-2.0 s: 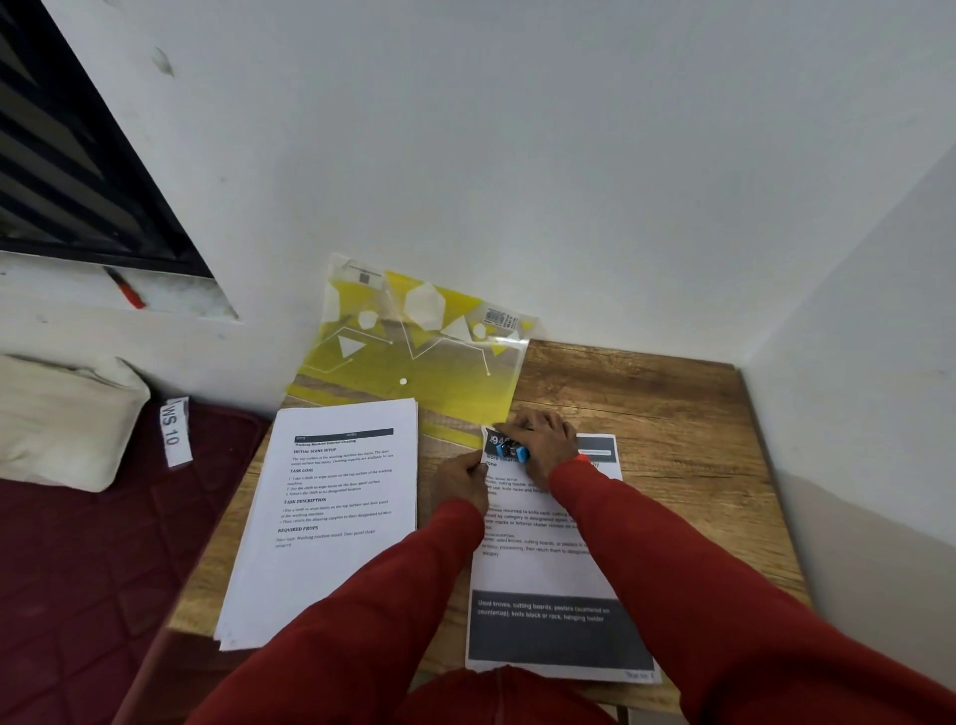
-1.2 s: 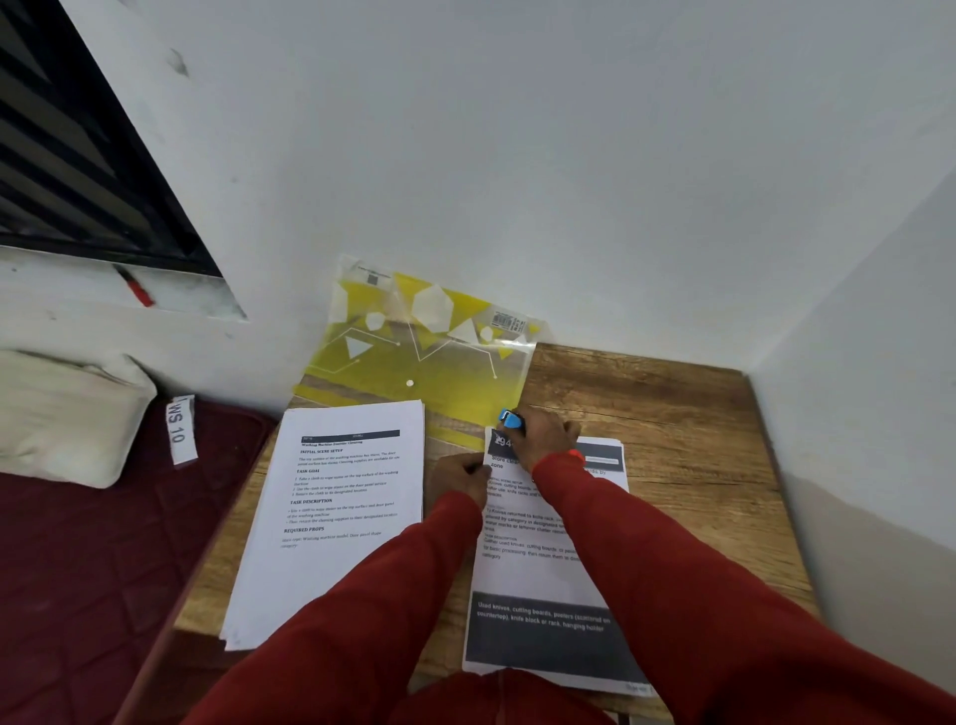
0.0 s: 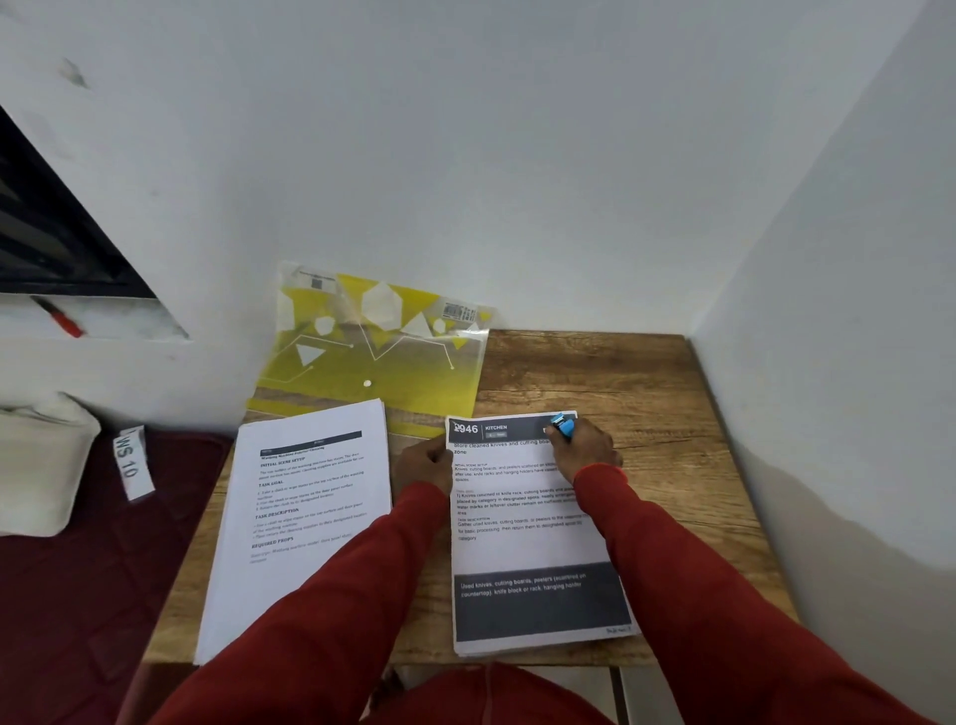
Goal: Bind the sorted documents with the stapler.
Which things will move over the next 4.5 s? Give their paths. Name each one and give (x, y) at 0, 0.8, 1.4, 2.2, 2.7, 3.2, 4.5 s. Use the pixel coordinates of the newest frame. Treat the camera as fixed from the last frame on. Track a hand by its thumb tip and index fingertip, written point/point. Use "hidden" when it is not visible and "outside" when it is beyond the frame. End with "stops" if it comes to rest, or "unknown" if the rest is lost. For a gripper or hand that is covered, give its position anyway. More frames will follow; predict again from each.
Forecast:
small blue stapler: (565, 428) (504, 435) (505, 439) (502, 394) (510, 376) (526, 358) (529, 406)
left hand: (448, 451)/(453, 447) (449, 456)/(444, 449) (456, 456)/(449, 452) (466, 433)/(462, 428) (481, 407)/(478, 404) (472, 404)/(468, 400) (489, 411)/(482, 398)
right hand: (552, 425)/(567, 432) (501, 441)/(500, 424) (504, 443)/(502, 424) (488, 408)/(481, 395) (496, 388)/(492, 380) (533, 376)/(521, 365) (545, 409)/(538, 382)

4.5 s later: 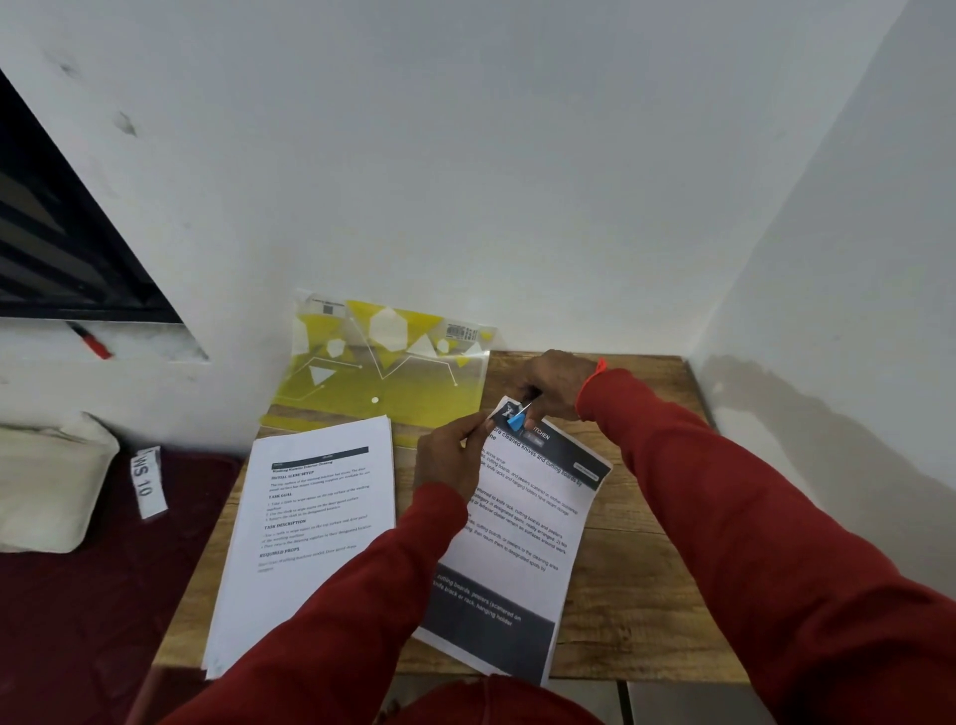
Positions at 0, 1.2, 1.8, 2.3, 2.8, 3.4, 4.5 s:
small blue stapler: (521, 411) (535, 453) (564, 411) (622, 417) stops
paper packet with dark bands headed 946 Kitchen: (515, 531) (529, 549) (527, 548) (528, 546) (526, 471) (511, 430) (465, 505)
white printed packet with thin dark header: (306, 535) (306, 535) (306, 535) (306, 535) (306, 535) (306, 535) (362, 547)
left hand: (489, 424)/(483, 412) (467, 474)/(453, 459) (461, 510)/(452, 471) (465, 495)/(452, 476) (481, 413)/(475, 400) (446, 412)/(446, 407) (343, 542)/(310, 518)
right hand: (541, 421)/(535, 396) (532, 467)/(536, 446) (580, 411)/(576, 406) (581, 465)/(606, 446) (580, 447)/(597, 417) (553, 445)/(552, 430) (501, 499)/(501, 487)

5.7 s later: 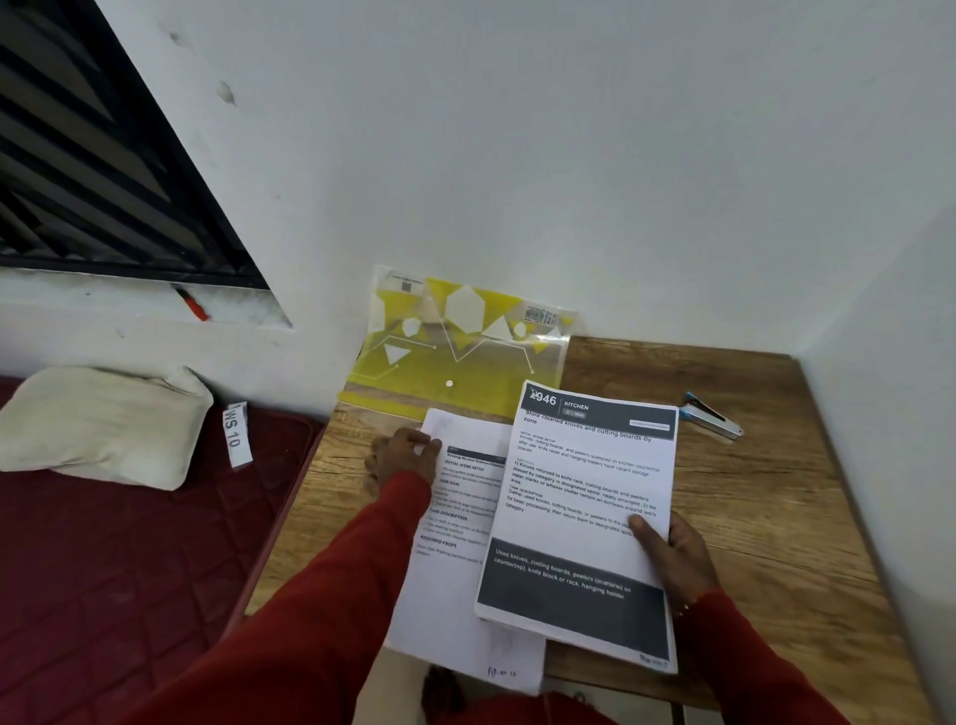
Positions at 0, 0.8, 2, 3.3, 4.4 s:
paper packet with dark bands headed 946 Kitchen: (586, 511) (591, 473) (632, 491) (601, 425) (607, 457)
white printed packet with thin dark header: (456, 538) (488, 463) hidden hidden hidden
white printed paper packet: hidden (465, 619) (465, 531) hidden hidden
left hand: (438, 444)/(429, 444) (506, 394)/(507, 375) (418, 501)/(385, 476) (524, 436)/(508, 409) (539, 436)/(520, 424)
right hand: (632, 519)/(628, 506) (639, 486)/(628, 469) (665, 498)/(670, 483) (660, 455)/(688, 419) (655, 490)/(663, 457)

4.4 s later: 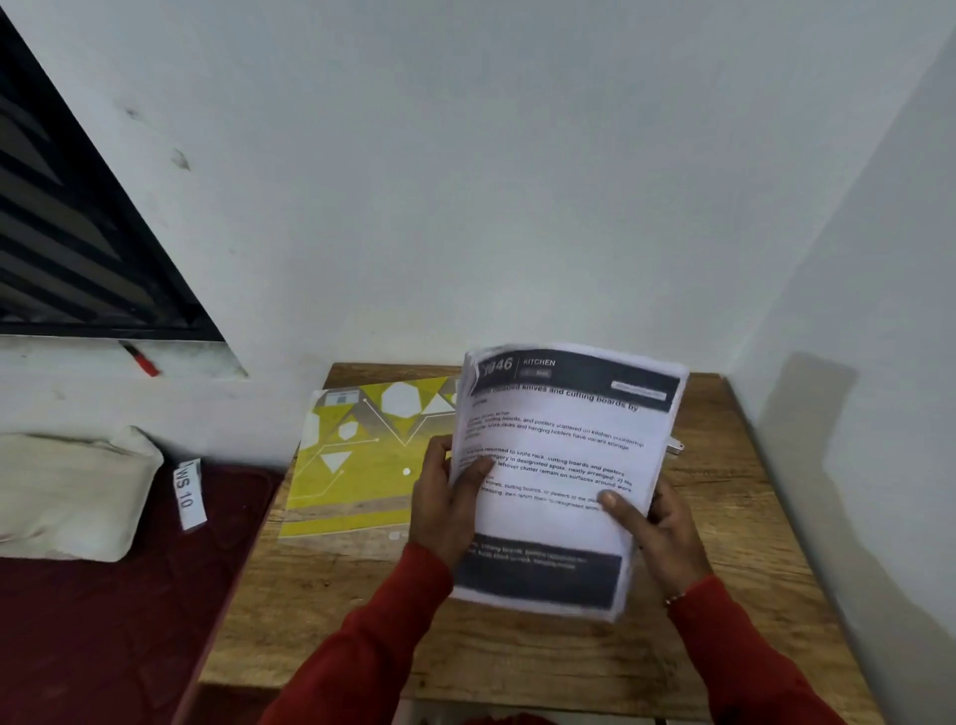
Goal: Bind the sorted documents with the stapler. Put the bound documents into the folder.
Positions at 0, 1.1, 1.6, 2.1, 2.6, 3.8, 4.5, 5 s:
paper packet with dark bands headed 946 Kitchen: (556, 475) (619, 519) (631, 526) (639, 512) (647, 498) (613, 531) (637, 535) (637, 535)
yellow translucent plastic folder: (373, 456) (390, 469) (409, 478) (409, 410) (463, 534) (379, 530) (397, 503) (393, 489)
left hand: (491, 461)/(473, 451) (426, 520)/(403, 491) (436, 550)/(417, 508) (369, 430)/(367, 428) (407, 586)/(408, 622) (447, 549)/(424, 512) (444, 552)/(440, 540) (483, 574)/(441, 538)
right hand: (602, 503)/(607, 472) (629, 551)/(637, 541) (636, 555)/(645, 543) unknown

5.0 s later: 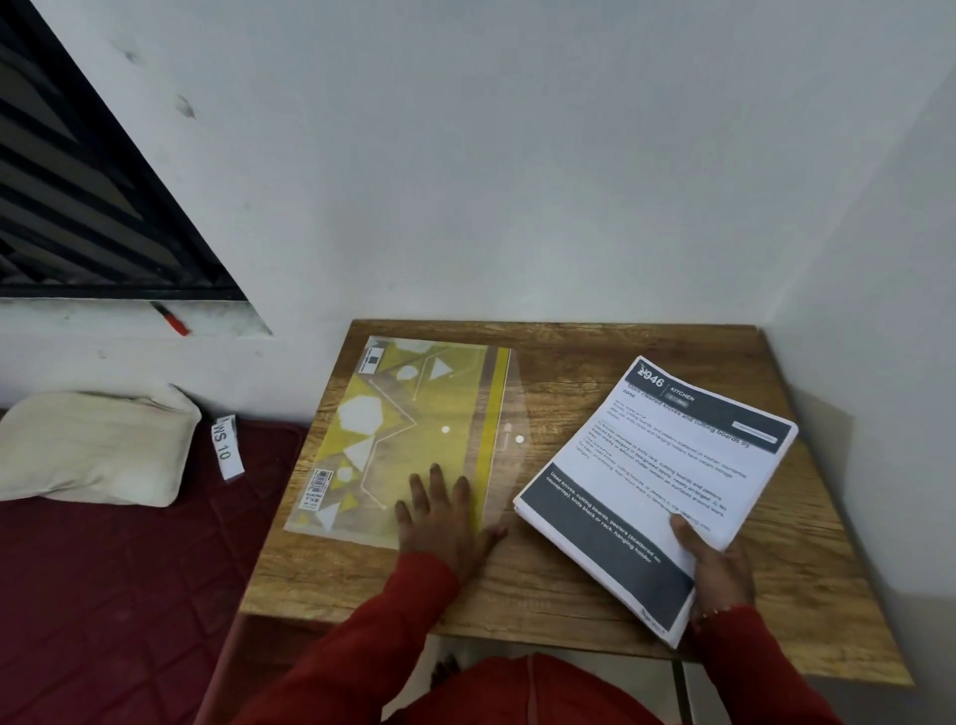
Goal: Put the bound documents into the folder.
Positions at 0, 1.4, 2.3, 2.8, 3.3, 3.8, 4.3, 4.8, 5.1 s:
paper packet with dark bands headed 946 Kitchen: (657, 487) (724, 426) (676, 460) (644, 492) (667, 504) (663, 508) (655, 505) (636, 464) (600, 437)
yellow translucent plastic folder: (411, 441) (424, 382) (480, 428) (476, 431) (443, 432) (432, 442) (426, 435) stops
left hand: (501, 523)/(460, 489) (416, 287)/(441, 267) (489, 500)/(503, 443) (503, 511)/(478, 462) (485, 507)/(456, 470) (482, 514)/(453, 484) (511, 486)/(498, 464) (623, 432)/(614, 405) (545, 404)/(546, 393)
right hand: (665, 513)/(675, 511) (738, 472)/(747, 446) (690, 493)/(703, 482) (666, 515)/(686, 503) (700, 514)/(754, 484) (644, 410)/(631, 373) (649, 380)/(650, 380) (643, 342)/(643, 329) (645, 411)/(649, 393)

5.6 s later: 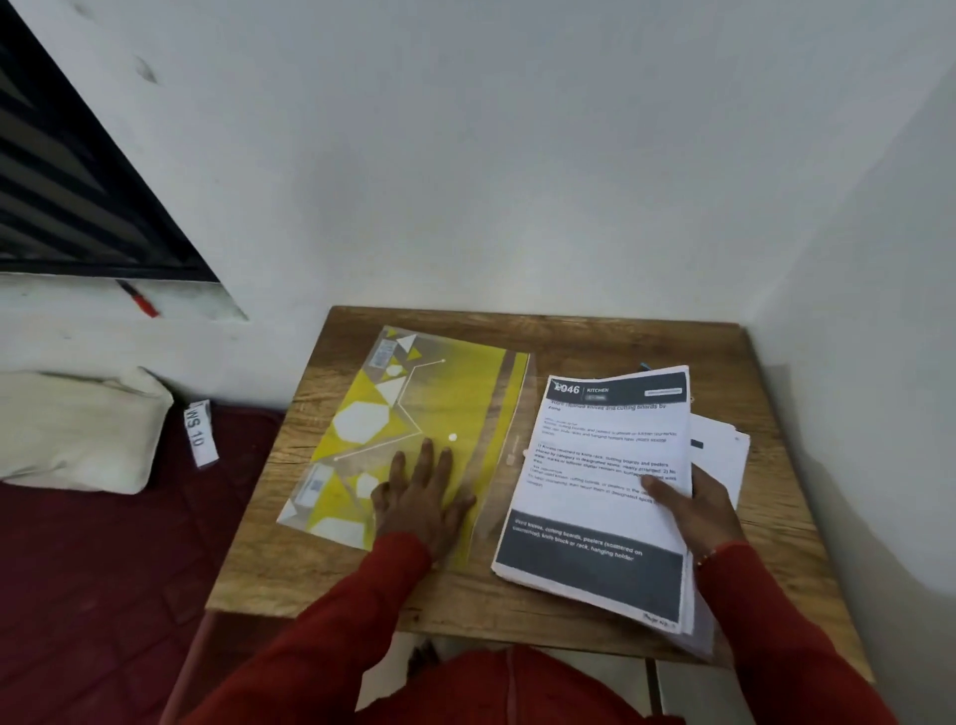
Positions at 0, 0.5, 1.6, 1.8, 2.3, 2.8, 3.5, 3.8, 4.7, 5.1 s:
paper packet with dark bands headed 946 Kitchen: (605, 490) (588, 501) (536, 471) (528, 477) (487, 482) (454, 463) (426, 447) stops
white printed packet with thin dark header: (717, 471) (717, 471) (717, 471) (717, 471) (717, 471) (717, 471) (717, 471) (640, 498) (643, 457) (641, 434)
yellow translucent plastic folder: (415, 441) (415, 445) (407, 446) (404, 445) (419, 460) (436, 467) (431, 458) (427, 449) (439, 451) (439, 451)
left hand: (473, 493)/(447, 449) (462, 495)/(445, 453) (431, 487)/(441, 458) (428, 481)/(438, 456) (420, 464)/(415, 448) (392, 478)/(378, 449) (384, 487)/(385, 452) (526, 502)/(530, 487) (555, 434)/(554, 422) (547, 417)/(542, 398)
right hand: (643, 479)/(646, 461) (629, 487)/(630, 470) (578, 469)/(579, 454) (578, 472)/(576, 457) (525, 473)/(533, 461) (517, 464)/(517, 450) (582, 437)/(588, 426) (655, 498)/(705, 486) (679, 467)/(711, 435) (681, 455)/(683, 423)

